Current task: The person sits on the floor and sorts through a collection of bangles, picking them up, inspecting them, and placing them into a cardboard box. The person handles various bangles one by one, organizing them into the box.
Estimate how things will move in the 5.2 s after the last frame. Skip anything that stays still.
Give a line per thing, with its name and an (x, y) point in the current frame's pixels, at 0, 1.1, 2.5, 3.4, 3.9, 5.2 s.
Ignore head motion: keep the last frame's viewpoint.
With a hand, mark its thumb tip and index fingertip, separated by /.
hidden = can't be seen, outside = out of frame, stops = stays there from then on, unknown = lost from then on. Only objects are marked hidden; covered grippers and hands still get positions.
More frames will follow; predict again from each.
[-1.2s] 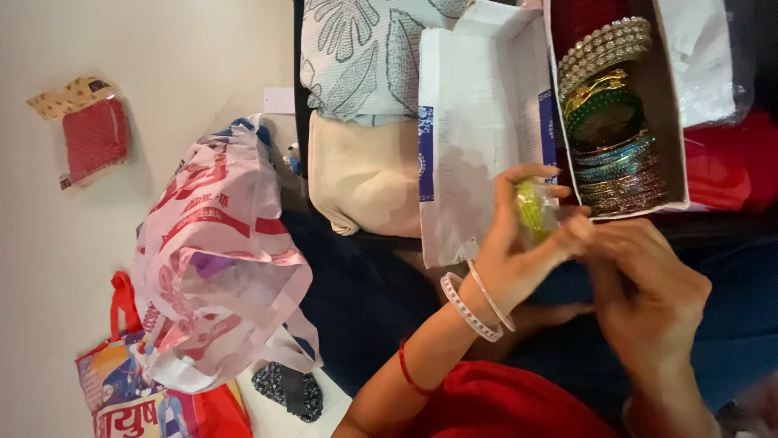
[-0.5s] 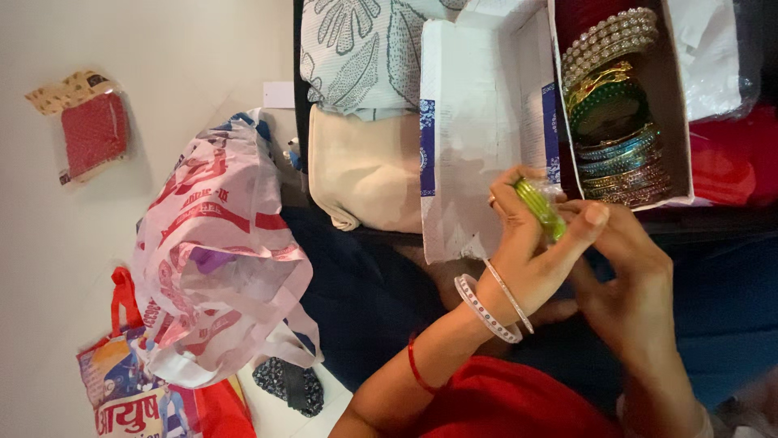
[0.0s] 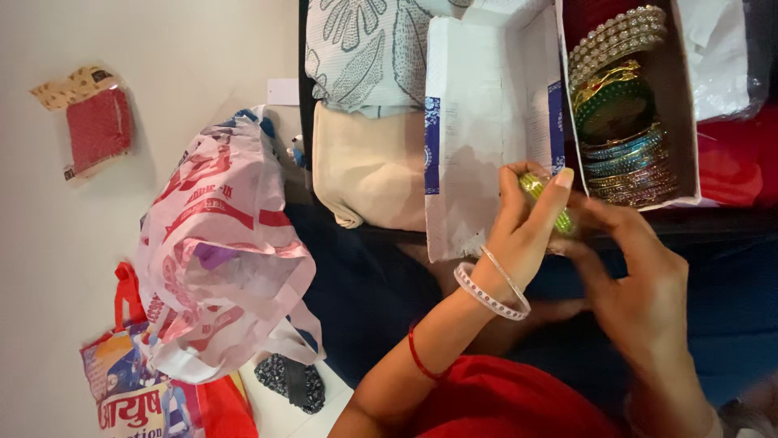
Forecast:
lime green bangles in plastic wrap: (548, 203) (623, 129) (610, 121) hidden hidden hidden
blue and white cardboard bangle box: (566, 112) (566, 112) (552, 116) (590, 80) (605, 75) (593, 83)
left hand: (562, 180)/(545, 178) (551, 208)/(542, 172) (457, 198)/(418, 163) (540, 170)/(519, 142) (571, 130)/(535, 97) (565, 105)/(567, 91)
right hand: (564, 241)/(580, 203) (665, 119)/(630, 104) (613, 183)/(604, 139) (637, 181)/(690, 145) (634, 185)/(691, 146) (616, 178)/(669, 116)

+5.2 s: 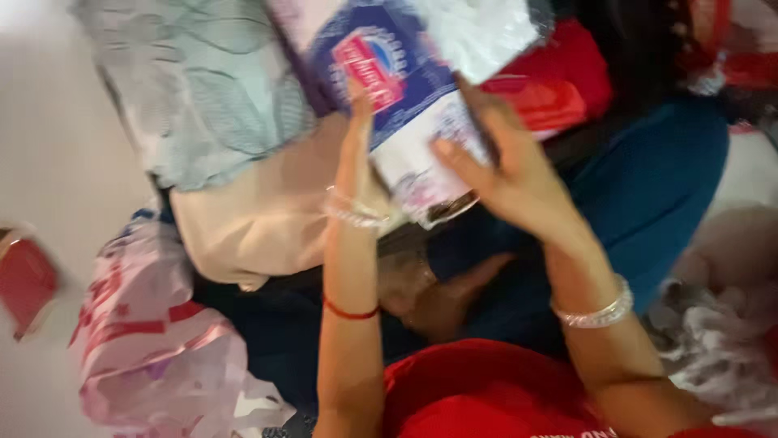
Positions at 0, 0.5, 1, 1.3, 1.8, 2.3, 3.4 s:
blue and white cardboard bangle box: (383, 79) (384, 129) (370, 167) (401, 163) (404, 177) (396, 165) (398, 196)
dark elastic band: hidden hidden hidden hidden (438, 23) (353, 27) (382, 70)
left hand: (380, 102)/(390, 83) (354, 127)/(359, 108) (303, 164)/(313, 142) (394, 192)/(403, 170) (406, 203)/(387, 185) (410, 194)/(377, 173) (241, 6)/(323, 42)
right hand: (440, 155)/(460, 81) (474, 208)/(471, 133) (549, 252)/(539, 233) (549, 248)/(548, 242) (418, 73)/outside (362, 98)/outside (367, 128)/(325, 81)

